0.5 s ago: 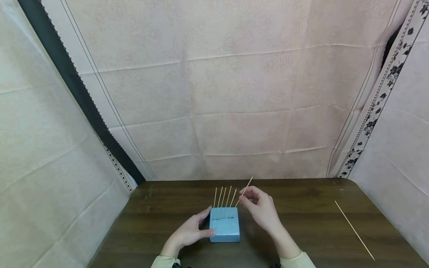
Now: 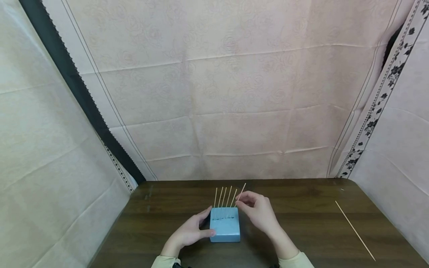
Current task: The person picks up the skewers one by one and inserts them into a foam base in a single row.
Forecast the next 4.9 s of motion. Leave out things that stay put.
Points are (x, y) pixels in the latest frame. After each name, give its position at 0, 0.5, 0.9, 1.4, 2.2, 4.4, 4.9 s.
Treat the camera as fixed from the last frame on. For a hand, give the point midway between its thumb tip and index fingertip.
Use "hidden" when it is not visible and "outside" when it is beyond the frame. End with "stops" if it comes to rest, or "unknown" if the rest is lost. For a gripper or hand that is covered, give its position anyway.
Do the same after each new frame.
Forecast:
thin wooden skewer: (355, 231) (355, 231) (355, 231) (355, 231) (355, 231) (355, 231) (344, 225)
right hand: (234, 202) (231, 206) (231, 206) (230, 207) (282, 212) (353, 228) unknown

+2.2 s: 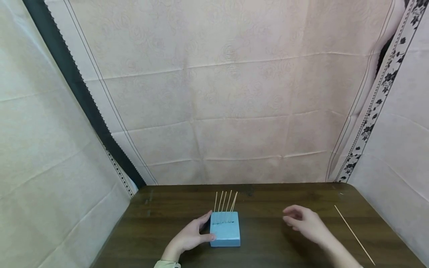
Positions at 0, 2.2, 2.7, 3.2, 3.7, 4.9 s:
thin wooden skewer: (355, 234) (354, 235) (344, 228) (333, 221) (322, 214) (265, 203)
right hand: (281, 216) (352, 231) unknown

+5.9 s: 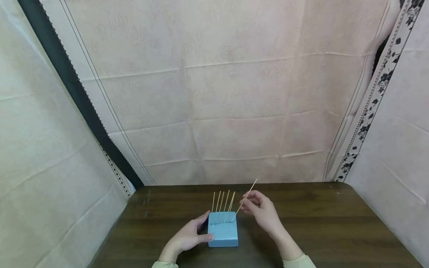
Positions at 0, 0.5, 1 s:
thin wooden skewer: (245, 199) (241, 202) (237, 206)
right hand: (241, 200) (237, 203) (232, 209)

